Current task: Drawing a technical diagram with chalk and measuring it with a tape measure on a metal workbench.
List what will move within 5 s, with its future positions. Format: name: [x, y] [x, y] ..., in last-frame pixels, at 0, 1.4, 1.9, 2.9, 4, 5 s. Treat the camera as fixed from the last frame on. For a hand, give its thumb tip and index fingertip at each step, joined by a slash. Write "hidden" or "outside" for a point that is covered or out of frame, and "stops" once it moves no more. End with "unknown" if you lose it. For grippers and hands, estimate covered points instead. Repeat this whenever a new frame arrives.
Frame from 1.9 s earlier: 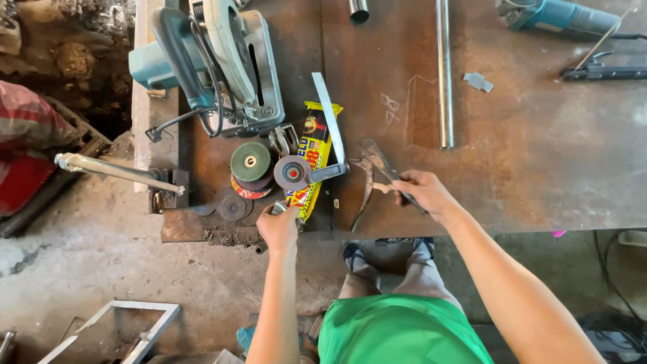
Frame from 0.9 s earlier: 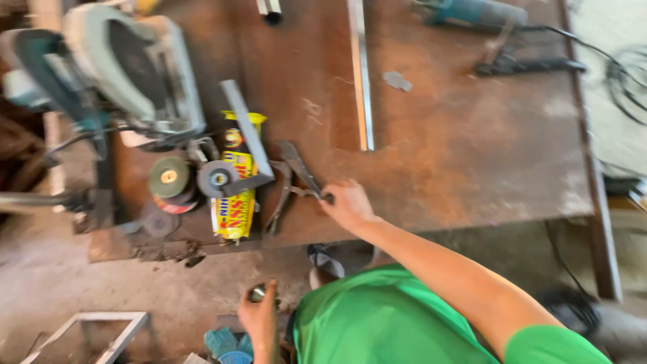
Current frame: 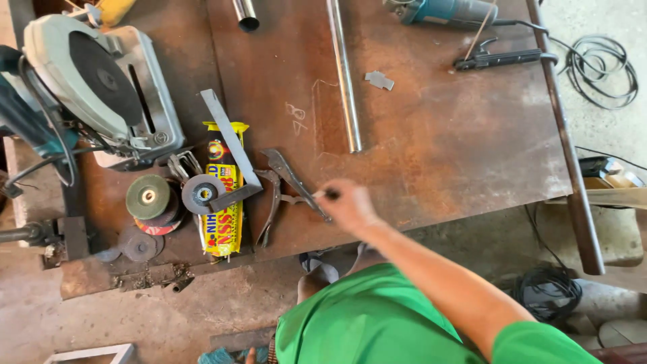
small white chalk piece: [316, 194] [366, 121] [424, 132] [405, 141] [404, 138] [436, 148]
left hand: [252, 348]/[233, 361] [274, 331]/[261, 342] [271, 331]/[256, 340] [275, 330]/[260, 339] [281, 324]/[261, 338] [282, 326]/[267, 339]
right hand: [318, 199]/[317, 192] [369, 122]/[370, 124] [425, 135]/[428, 132] [408, 143]/[409, 142] [408, 142]/[409, 143] [439, 150]/[441, 150]

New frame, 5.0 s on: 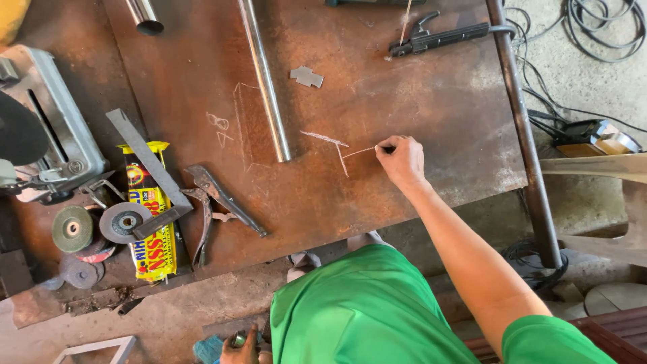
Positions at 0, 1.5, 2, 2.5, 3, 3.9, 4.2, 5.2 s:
small white chalk piece: [377, 149] [344, 160] [350, 189] [359, 191] [355, 190] [354, 189] [352, 188] [360, 189]
right hand: [380, 151]/[383, 150] [348, 164]/[348, 163] [356, 192]/[354, 190] [361, 195]/[363, 190] [358, 195]/[358, 190] [357, 193]/[358, 188] [356, 192]/[356, 188] [364, 194]/[363, 193]

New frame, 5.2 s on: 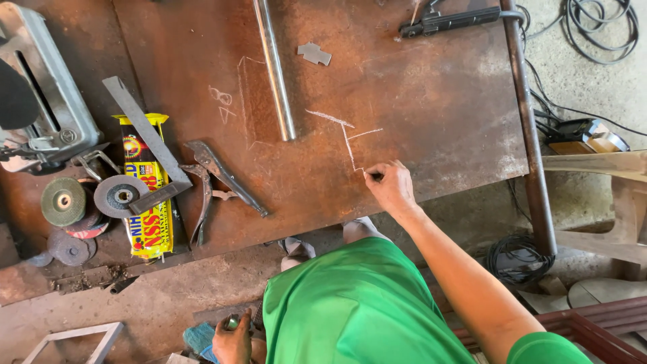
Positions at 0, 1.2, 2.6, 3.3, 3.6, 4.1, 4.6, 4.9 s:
small white chalk piece: [365, 172] [368, 177] [368, 178] [367, 177] [367, 179] [368, 178] [399, 132] [385, 127]
right hand: [369, 177]/[369, 176] [373, 181]/[373, 179] [373, 182]/[373, 181] [372, 181]/[371, 181] [371, 182]/[371, 183] [373, 182]/[374, 184] [403, 136]/[405, 132] [389, 131]/[388, 128]

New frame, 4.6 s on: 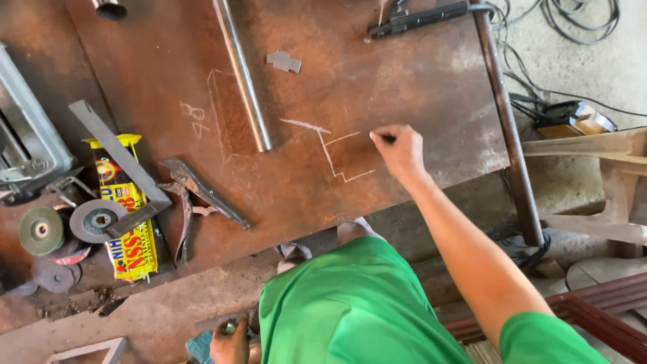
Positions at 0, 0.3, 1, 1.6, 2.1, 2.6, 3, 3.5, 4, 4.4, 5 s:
small tape measure: [229, 328] [227, 334] [229, 337] [230, 337] [232, 339] [230, 333] [232, 348] [227, 335] [231, 322] [231, 337] [230, 339]
small white chalk piece: [372, 134] [358, 131] [360, 107] [355, 93] [371, 148] [373, 134] [351, 91] [375, 157] [381, 164] [371, 161] [365, 161]
left hand: [245, 318]/[229, 328] [241, 322]/[230, 336] [244, 325]/[230, 339] [244, 327]/[228, 340] [245, 326]/[231, 340] [245, 323]/[231, 334] [245, 332]/[238, 344] [242, 323]/[230, 338] [245, 311]/[231, 324] [246, 323]/[233, 340] [244, 327]/[231, 343]
right hand: [376, 139]/[379, 134] [362, 135]/[362, 131] [364, 109]/[366, 108] [359, 95]/[360, 96] [375, 151]/[377, 150] [375, 136]/[379, 133] [357, 93]/[355, 92] [381, 159]/[378, 156] [385, 168]/[385, 163] [373, 165]/[373, 159] [367, 166]/[370, 161]

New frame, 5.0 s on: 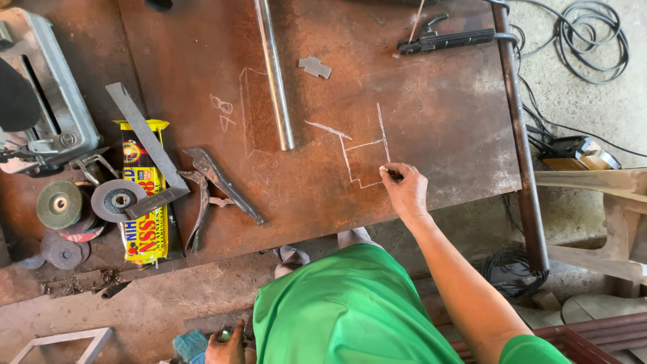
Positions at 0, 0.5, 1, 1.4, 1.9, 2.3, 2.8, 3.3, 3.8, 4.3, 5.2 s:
small white chalk piece: [382, 169] [361, 165] [350, 161] [348, 162] [347, 161] [355, 174] stops
right hand: [384, 174]/[386, 169] [362, 170]/[365, 166] [351, 167]/[353, 164] [351, 166]/[353, 165] [349, 166]/[353, 163] [356, 179]/[360, 177] stops

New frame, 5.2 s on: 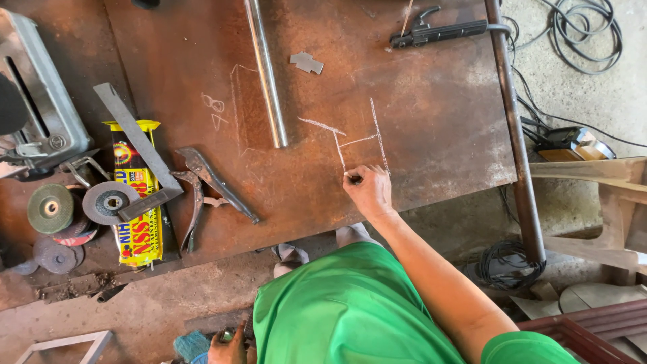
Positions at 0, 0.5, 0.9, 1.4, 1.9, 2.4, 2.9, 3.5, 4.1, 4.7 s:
small white chalk piece: [346, 174] [369, 168] [383, 163] [360, 170] [358, 160] [378, 142] [395, 140] [396, 139] [343, 158] [343, 159]
right hand: [348, 178]/[351, 179] [371, 171]/[374, 172] [385, 168]/[388, 167] [363, 175]/[364, 172] [360, 164]/[362, 161] [380, 147]/[384, 145] [397, 144]/[399, 143] [397, 144]/[399, 139] [347, 164]/[348, 157] [347, 164]/[348, 160]

